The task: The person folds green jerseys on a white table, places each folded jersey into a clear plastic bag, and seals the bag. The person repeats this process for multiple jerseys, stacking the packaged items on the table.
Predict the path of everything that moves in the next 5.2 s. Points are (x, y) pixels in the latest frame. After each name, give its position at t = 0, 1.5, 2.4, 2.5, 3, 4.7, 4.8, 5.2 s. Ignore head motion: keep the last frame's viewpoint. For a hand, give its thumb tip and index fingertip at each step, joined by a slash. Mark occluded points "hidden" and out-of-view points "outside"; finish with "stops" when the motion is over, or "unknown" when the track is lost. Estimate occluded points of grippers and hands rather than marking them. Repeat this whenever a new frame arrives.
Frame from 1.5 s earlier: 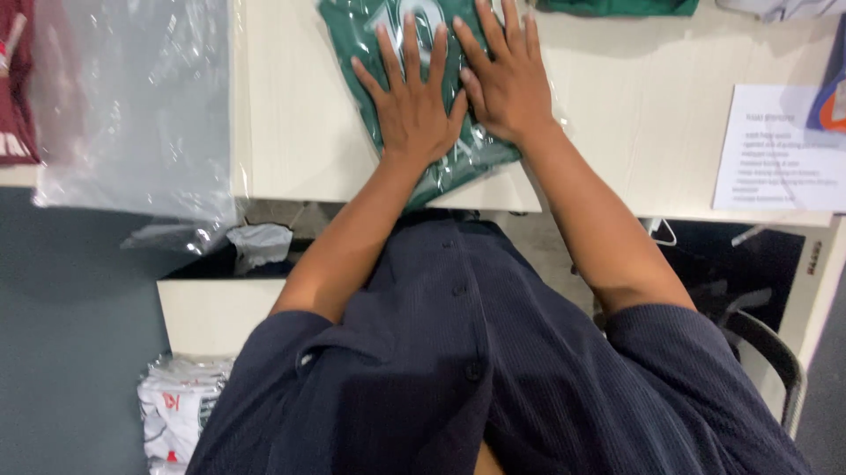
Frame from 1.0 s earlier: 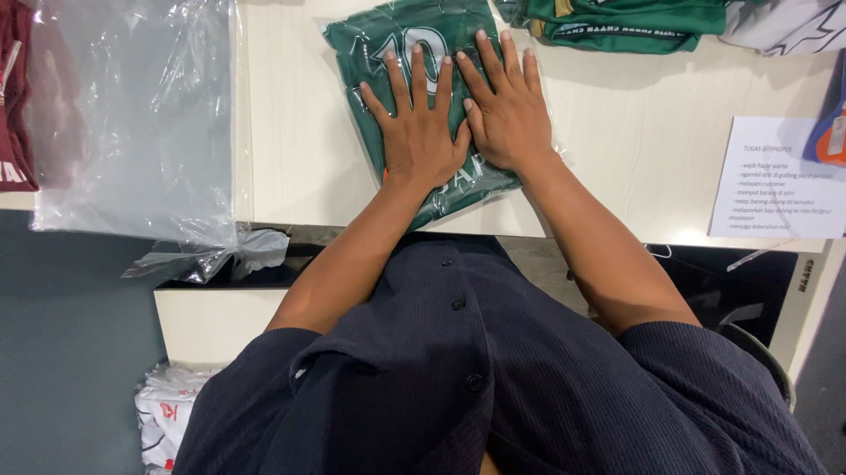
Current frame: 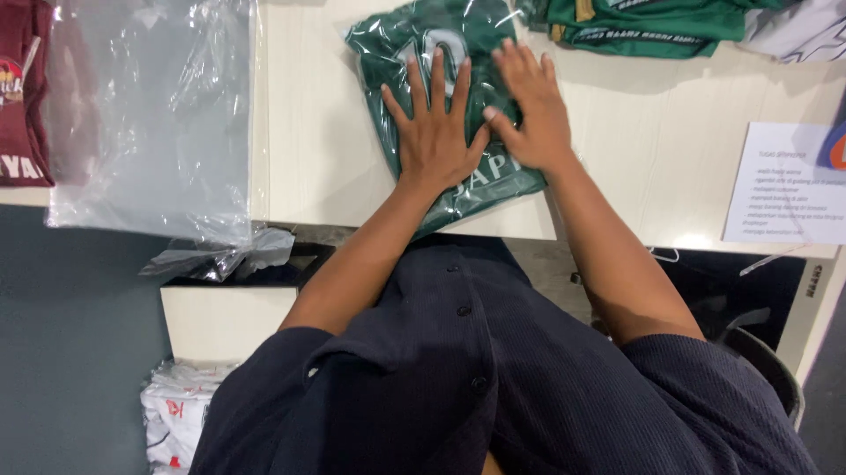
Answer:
bagged green jersey number 10: (449, 111) (435, 130) outside outside outside hidden hidden hidden
green jersey number 6: hidden outside outside outside outside hidden hidden (534, 123)
left hand: (488, 128)/(464, 61) (385, 150)/(355, 125) outside outside (135, 99)/(103, 70) (508, 95)/(516, 66) (493, 69)/(504, 42) (484, 121)/(484, 78)
right hand: (489, 110)/(498, 52) (469, 100)/(467, 64) outside (3, 62)/outside (197, 94)/(159, 49) unknown

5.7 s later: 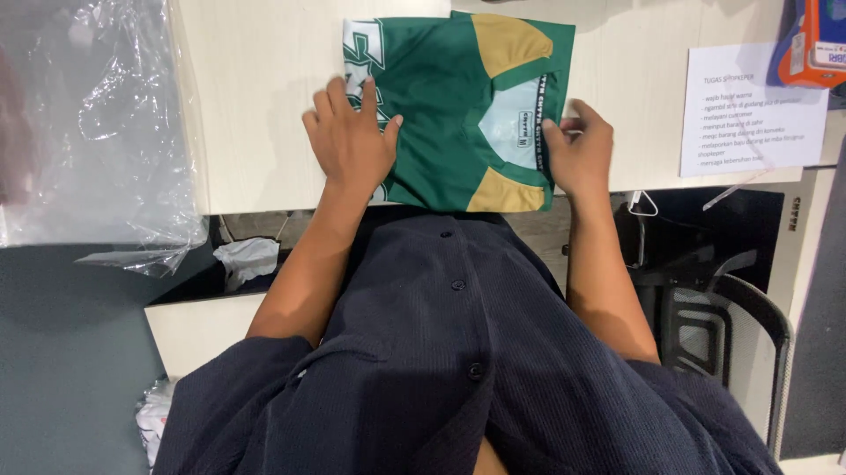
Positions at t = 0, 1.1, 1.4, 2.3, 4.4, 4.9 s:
green jersey number 6: (456, 112) (425, 117) (383, 120) (408, 107) (459, 86) (457, 103)
left hand: (402, 120)/(374, 81) (465, 83)/(472, 106) (373, 77)/(401, 65) (211, 87)/(200, 65) (370, 84)/(367, 46) (361, 177)/(367, 162)
right hand: (551, 125)/(571, 105) (490, 96)/(488, 82) (413, 79)/(400, 54) (631, 97)/(649, 74) (658, 71)/(656, 49) (674, 153)/(686, 145)

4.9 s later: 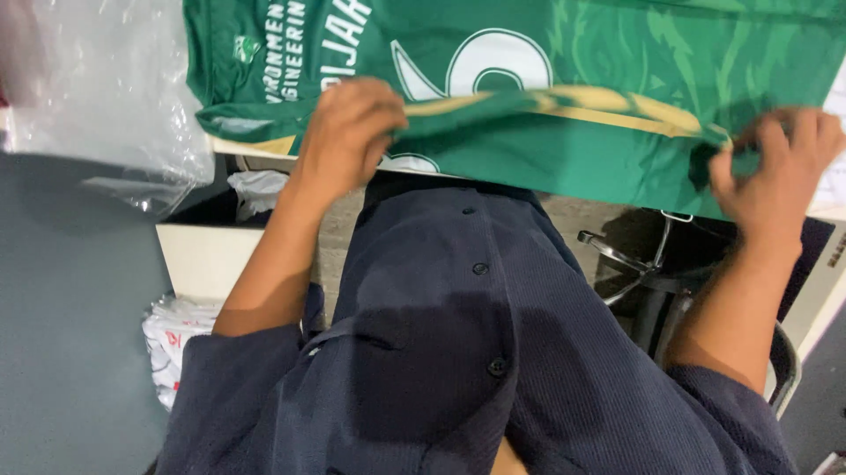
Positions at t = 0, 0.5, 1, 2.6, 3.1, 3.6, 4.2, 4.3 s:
green jersey number 6: (509, 86) (492, 101) (498, 100) (506, 48) (519, 36) (512, 61) (496, 77) (495, 74)
left hand: (385, 139)/(395, 125) (384, 238)/(389, 224) (383, 234)/(388, 221) (280, 95)/(262, 44) unknown
right hand: (731, 166)/(747, 161) (707, 246)/(705, 226) (710, 243)/(706, 235) (811, 102)/outside outside outside (792, 132)/(801, 114) (787, 113)/(827, 90)

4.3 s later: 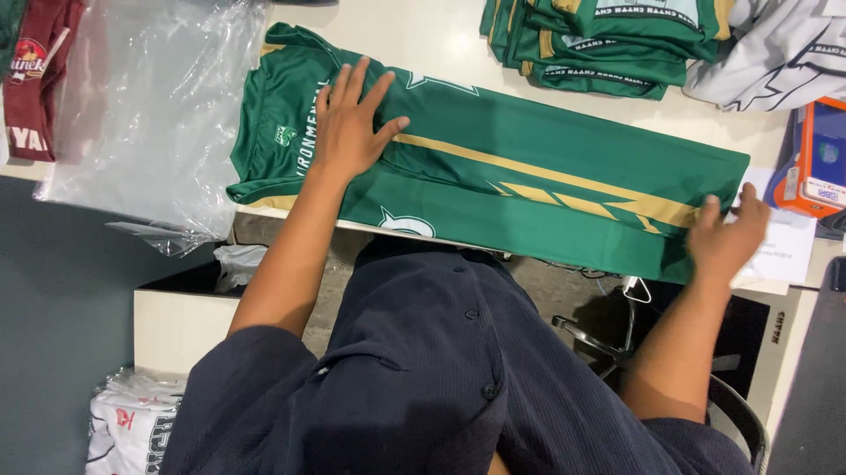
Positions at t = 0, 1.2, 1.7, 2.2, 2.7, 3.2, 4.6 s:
green jersey number 6: (482, 165) (485, 158) (488, 158) (487, 164) (475, 158) (427, 151) (422, 148)
left hand: (405, 125)/(388, 82) (353, 73)/(342, 46) (446, 157)/(444, 110) (270, 192)/(267, 156) (354, 152)/(351, 124) (459, 185)/(472, 149) (527, 274)/(562, 249)
right hand: (710, 207)/(735, 191) (703, 204)/(742, 204) (701, 195)/(727, 207) (712, 203)/(731, 212) (675, 180)/(709, 155) (507, 200)/(505, 166) (643, 191)/(642, 165)

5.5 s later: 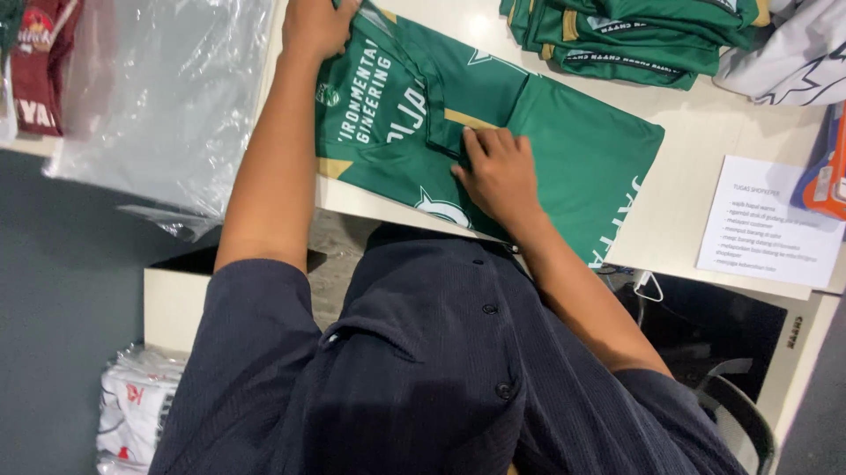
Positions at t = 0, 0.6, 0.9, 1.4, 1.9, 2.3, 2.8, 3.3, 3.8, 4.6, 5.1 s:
green jersey number 6: (469, 132) (462, 138) (465, 140) (463, 136) (472, 146) (424, 113) (416, 128) (434, 38) (435, 79) (437, 76) (446, 105)
left hand: outside/(343, 14) (332, 31)/outside (398, 85)/(391, 56) (575, 260)/(606, 253) (593, 259)/(607, 244) (383, 166)/(384, 153) (342, 140)/(317, 110) (373, 140)/(397, 131) (425, 145)/(421, 131) (429, 169)/(413, 143) (422, 188)/(417, 165)
right hand: (468, 167)/(471, 142) (478, 170)/(484, 144) (560, 153)/(596, 125) (661, 172)/(645, 150) (677, 157)/(675, 146) (482, 1)/outside (422, 60)/(416, 8) (541, 96)/(545, 84) (474, 131)/(474, 114) (511, 119)/(530, 80) (528, 158)/(529, 124)

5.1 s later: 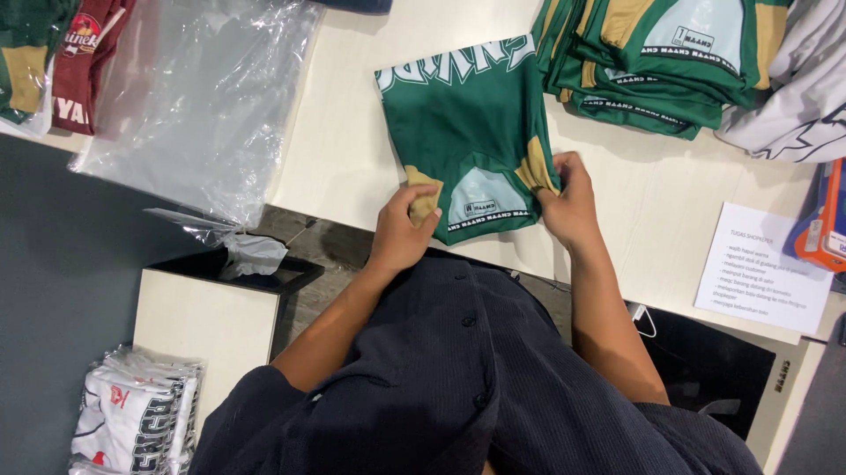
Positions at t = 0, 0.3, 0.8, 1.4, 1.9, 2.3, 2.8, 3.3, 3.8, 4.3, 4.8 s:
green jersey number 6: (465, 135) (461, 144) (462, 143) (469, 140) (474, 146) (474, 144) (474, 145) (471, 153) (469, 132) (469, 128) (474, 134)
clear plastic bag: (198, 99) (198, 99) (198, 99) (198, 99) (198, 99) (198, 99) (198, 99) (198, 99) (198, 99) (198, 113) (215, 119)
left hand: (436, 210)/(433, 188) (438, 218)/(445, 188) (446, 223)/(446, 189) (466, 251)/(454, 197) (459, 262)/(466, 203) (461, 249)/(469, 224) (482, 242)/(490, 237) (505, 224)/(506, 215) (291, 96)/(290, 75) (214, 92)/(219, 80) (228, 88)/(217, 79)
right hand: (539, 190)/(542, 159) (537, 207)/(511, 160) (525, 192)/(516, 157) (558, 166)/(586, 132) (562, 173)/(590, 140) (568, 170)/(590, 152) (542, 159)/(565, 128) (516, 227)/(504, 180) (504, 209)/(495, 174) (501, 197)/(493, 164) (280, 104)/(260, 80)

